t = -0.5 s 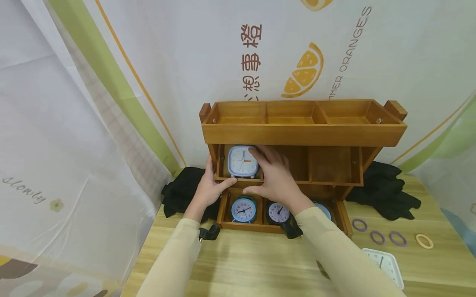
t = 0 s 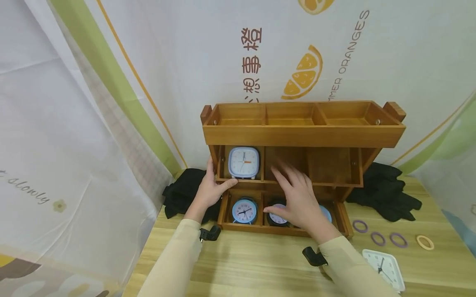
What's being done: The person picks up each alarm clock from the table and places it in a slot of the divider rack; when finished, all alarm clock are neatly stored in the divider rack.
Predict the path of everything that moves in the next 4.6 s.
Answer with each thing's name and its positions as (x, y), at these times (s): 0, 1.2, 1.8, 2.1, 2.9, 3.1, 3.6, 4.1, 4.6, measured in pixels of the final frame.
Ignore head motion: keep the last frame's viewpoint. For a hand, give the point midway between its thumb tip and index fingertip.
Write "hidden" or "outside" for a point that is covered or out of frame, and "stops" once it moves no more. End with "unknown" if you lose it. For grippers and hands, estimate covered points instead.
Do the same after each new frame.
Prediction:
cream alarm clock with pink face: hidden (337, 259) (339, 260) (338, 262) (335, 230) (328, 217) (311, 190) (297, 179) (286, 165)
right hand: (269, 191) (325, 255) (334, 264) (335, 265) (330, 234) (324, 222) (308, 193) (295, 182) (283, 168)

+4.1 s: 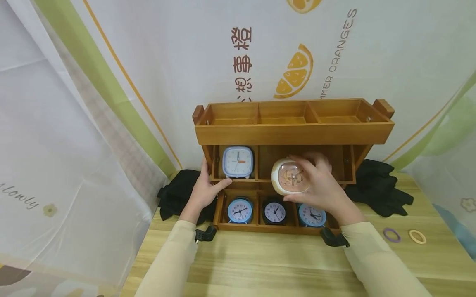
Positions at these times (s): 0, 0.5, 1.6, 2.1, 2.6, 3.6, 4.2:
cream alarm clock with pink face: (291, 177) (280, 163) stops
white square alarm clock: (374, 272) (374, 272) (374, 272) (374, 272) (374, 272) (375, 266) (374, 259)
right hand: (288, 180) (277, 166) (280, 166) (304, 187) (321, 210) (366, 261) (366, 256)

